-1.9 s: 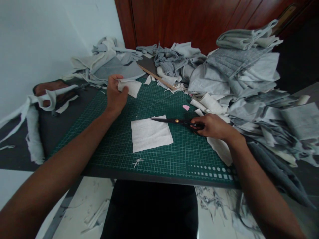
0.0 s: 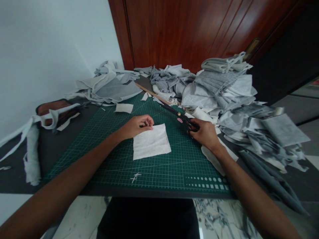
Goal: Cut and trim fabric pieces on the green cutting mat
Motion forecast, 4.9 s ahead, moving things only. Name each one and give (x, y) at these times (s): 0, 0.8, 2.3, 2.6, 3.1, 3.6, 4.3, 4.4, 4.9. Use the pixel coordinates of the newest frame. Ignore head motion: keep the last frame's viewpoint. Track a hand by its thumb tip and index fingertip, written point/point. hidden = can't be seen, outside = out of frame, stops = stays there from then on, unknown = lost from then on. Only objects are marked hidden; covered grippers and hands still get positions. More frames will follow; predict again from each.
black tailor's scissors: (181, 116) (179, 119) (181, 113) (179, 119) (183, 122) (183, 123) (181, 126) stops
large white fabric square: (152, 142) (154, 144) (160, 136) stops
left hand: (154, 129)/(152, 126) (157, 134)/(159, 125) (161, 126)/(159, 124) (159, 124)/(160, 124) (158, 124)/(158, 124) (157, 123)/(160, 122) (161, 124)/(161, 125) stops
right hand: (189, 129)/(187, 124) (176, 134)/(182, 133) (176, 133)/(183, 131) (181, 136)/(186, 131) (191, 138)/(189, 128) (193, 138)/(190, 128) (191, 139)/(187, 129) stops

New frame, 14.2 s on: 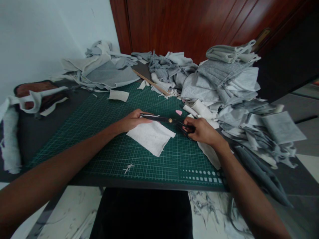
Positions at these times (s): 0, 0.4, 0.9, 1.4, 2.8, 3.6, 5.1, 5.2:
black tailor's scissors: (173, 121) (174, 121) (175, 120) (175, 119) (178, 114) (176, 117) (182, 112) (182, 112)
large white fabric square: (152, 137) (152, 137) (150, 135) (151, 134) (152, 127) (151, 131) (155, 130) (155, 129)
left hand: (153, 123)/(156, 121) (152, 121)/(155, 125) (149, 116)/(155, 121) (149, 114)/(155, 121) (150, 106)/(154, 114) (150, 109)/(152, 114) (154, 115)/(154, 111) (153, 113)/(151, 111)
right hand: (188, 133)/(187, 130) (188, 133)/(187, 130) (188, 132)/(187, 129) (188, 131)/(188, 129) (188, 123)/(187, 121) (194, 123)/(188, 120) (192, 124)/(190, 121) (192, 125)/(190, 122)

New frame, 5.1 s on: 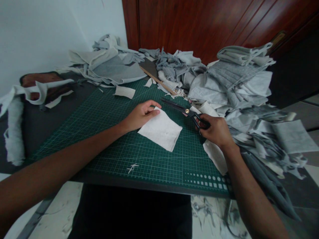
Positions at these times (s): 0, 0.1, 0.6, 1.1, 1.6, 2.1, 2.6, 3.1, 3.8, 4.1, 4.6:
black tailor's scissors: (189, 113) (189, 113) (188, 114) (187, 115) (184, 118) (182, 118) (182, 119) (182, 119) (182, 118) (182, 118) (186, 115)
right hand: (199, 126)/(197, 123) (198, 127)/(197, 124) (196, 126)/(196, 125) (196, 129)/(195, 126) (195, 131)/(193, 128) (193, 132)/(194, 131) (194, 131)/(195, 131) (194, 131)/(196, 131) (194, 130)/(195, 131) (194, 130)/(195, 131) (197, 127)/(196, 127)

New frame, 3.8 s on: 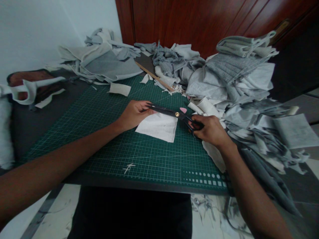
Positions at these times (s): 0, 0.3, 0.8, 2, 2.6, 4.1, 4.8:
black tailor's scissors: (180, 116) (180, 115) (184, 112) (189, 107) (185, 111) (183, 113) (183, 114)
large white fabric square: (158, 127) (158, 127) (158, 126) (156, 122) (155, 119) (156, 123) (157, 123)
left hand: (159, 112)/(157, 112) (158, 112)/(157, 112) (160, 111)/(158, 112) (153, 104)/(149, 105) (150, 101)/(148, 102) (154, 104)/(149, 103) (151, 101)/(147, 103)
right hand: (192, 127)/(193, 128) (192, 127)/(194, 129) (195, 125)/(195, 124) (194, 123)/(195, 117) (194, 126)/(194, 124) stops

